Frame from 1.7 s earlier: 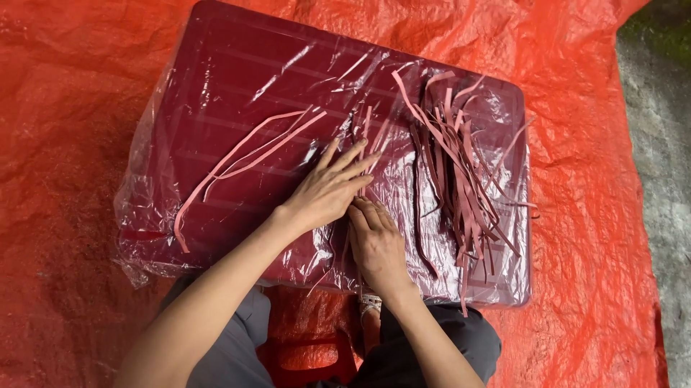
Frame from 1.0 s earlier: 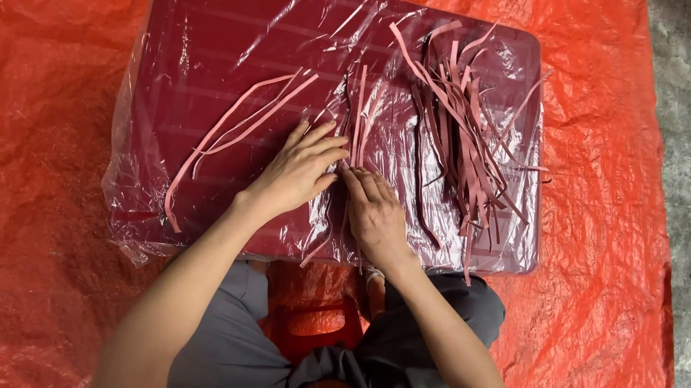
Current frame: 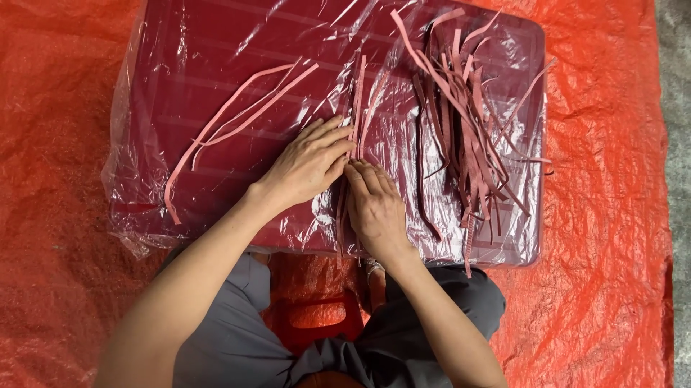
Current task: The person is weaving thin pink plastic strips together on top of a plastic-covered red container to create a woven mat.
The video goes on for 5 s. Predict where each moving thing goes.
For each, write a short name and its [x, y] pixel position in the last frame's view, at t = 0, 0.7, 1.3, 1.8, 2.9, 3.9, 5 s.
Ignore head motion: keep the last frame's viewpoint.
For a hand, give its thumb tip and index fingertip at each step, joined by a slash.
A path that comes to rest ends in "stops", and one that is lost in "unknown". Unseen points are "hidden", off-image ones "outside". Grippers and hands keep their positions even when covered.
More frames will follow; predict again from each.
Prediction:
short pink strip: [262, 109] [262, 109] [269, 110] [299, 108] [342, 154] [340, 151] [343, 146]
left hand: [342, 161]/[349, 149] [245, 116]/[250, 104] [264, 124]/[254, 121] [296, 132]/[293, 127] [339, 162]/[341, 163] [331, 169]/[337, 162] [335, 163]/[339, 153]

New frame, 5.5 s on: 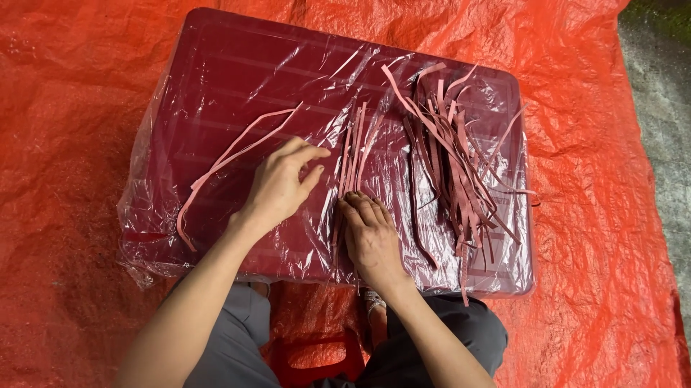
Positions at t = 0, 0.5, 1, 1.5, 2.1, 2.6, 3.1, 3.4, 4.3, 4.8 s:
thin tapered pink strip: [245, 151] [245, 151] [245, 151] [245, 151] [245, 151] [245, 151] [240, 156] [237, 158] [307, 172] [322, 206]
left hand: [323, 175]/[333, 162] [337, 192]/[341, 184] [340, 191]/[346, 186] [344, 190]/[351, 185] [344, 192]/[355, 181] [319, 167]/[336, 154] [231, 170]/[225, 156] [228, 168]/[228, 169] [303, 196]/[312, 192] [319, 223]/[321, 196]
right hand: [350, 224]/[339, 204] [357, 226]/[341, 205] [352, 223]/[341, 205] [363, 222]/[352, 197] [366, 222]/[354, 199] [372, 215]/[359, 195] [380, 213]/[373, 199] [388, 213]/[379, 201] [341, 252]/[349, 242] [365, 228]/[365, 226]

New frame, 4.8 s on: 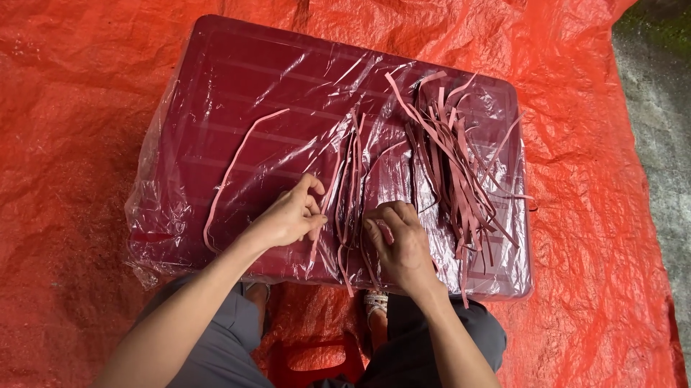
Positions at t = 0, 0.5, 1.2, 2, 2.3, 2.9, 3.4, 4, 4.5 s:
thin tapered pink strip: [325, 205] [329, 193] [337, 185] [340, 181] [339, 181] [339, 180] [341, 179] hidden hidden
left hand: [322, 222]/[324, 195] [323, 206]/[324, 197] [333, 195]/[338, 188] [333, 190]/[337, 184] [333, 190]/[336, 187] [331, 188]/[333, 186] [336, 188]/[340, 184] [373, 162]/[383, 161] [368, 167]/[375, 161]
right hand: [368, 226]/[368, 224] [374, 220]/[369, 215] [371, 220]/[366, 204] [379, 210]/[374, 200] [377, 209]/[374, 201] [376, 212]/[372, 204] [372, 208]/[371, 199] [363, 212]/[366, 201] [362, 211]/[367, 201]

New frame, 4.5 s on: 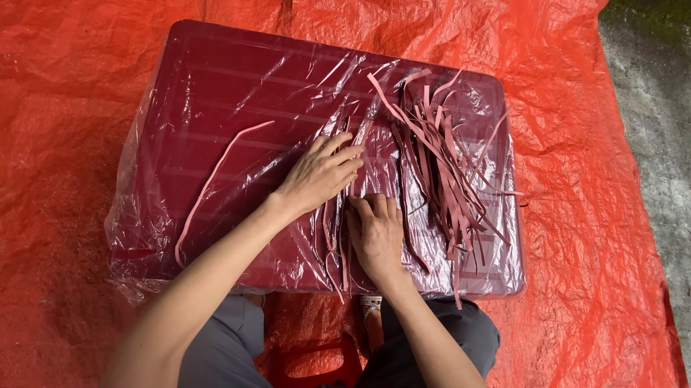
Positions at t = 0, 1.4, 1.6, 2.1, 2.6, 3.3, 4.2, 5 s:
left hand: [352, 170]/[359, 163] [352, 173]/[354, 156] [350, 171]/[355, 157] [352, 179]/[354, 157] [353, 179]/[355, 155] [343, 181]/[350, 157] [343, 182]/[342, 161] [331, 197]/[333, 177]
right hand: [349, 215]/[353, 204] [352, 221]/[340, 204] [352, 224]/[341, 207] [341, 224]/[342, 207] [341, 228]/[344, 208] [339, 229]/[340, 204] stops

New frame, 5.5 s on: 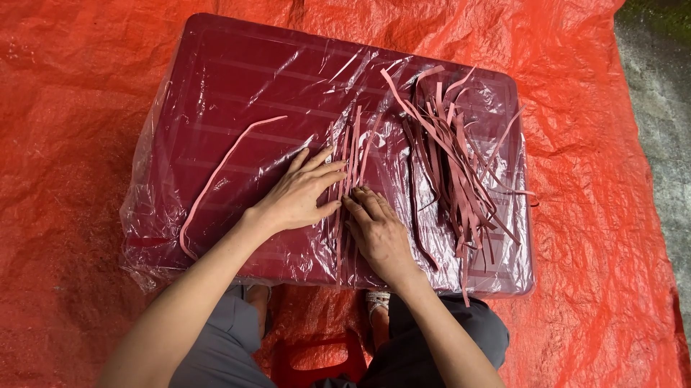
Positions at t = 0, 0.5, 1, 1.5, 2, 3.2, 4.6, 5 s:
long curved pink strip: [216, 171] [216, 171] [216, 171] [216, 171] [216, 171] [216, 171] [200, 175] [176, 158]
thin tapered pink strip: hidden hidden hidden [308, 177] [330, 193] [332, 192] [264, 169] [264, 169]
left hand: [340, 202]/[345, 177] [335, 230]/[347, 171] [331, 229]/[344, 171] [311, 201]/[315, 169] [332, 211]/[335, 171] [336, 220]/[344, 178] [215, 178]/[203, 173] [183, 163]/[180, 163]

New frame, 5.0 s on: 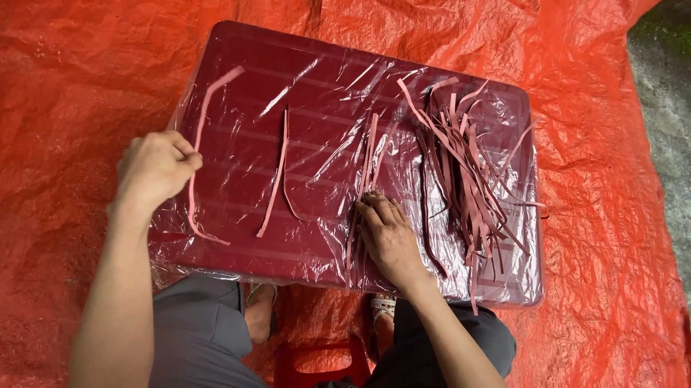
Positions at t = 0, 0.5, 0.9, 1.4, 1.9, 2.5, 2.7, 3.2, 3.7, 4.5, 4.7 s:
long curved pink strip: [195, 157] [319, 154] [372, 139] [371, 141] [376, 157] [357, 158] [362, 158] [353, 128] [374, 145] [370, 159] [366, 160]
left hand: [202, 162]/[199, 162] [318, 159]/[320, 152] [369, 147]/[369, 145] [366, 146]/[368, 145] [365, 159]/[370, 159] [353, 169]/[353, 166] [357, 166]/[358, 165] [351, 132]/[352, 133] [369, 150]/[370, 148] [373, 156]/[378, 154] [375, 171]/[383, 166]

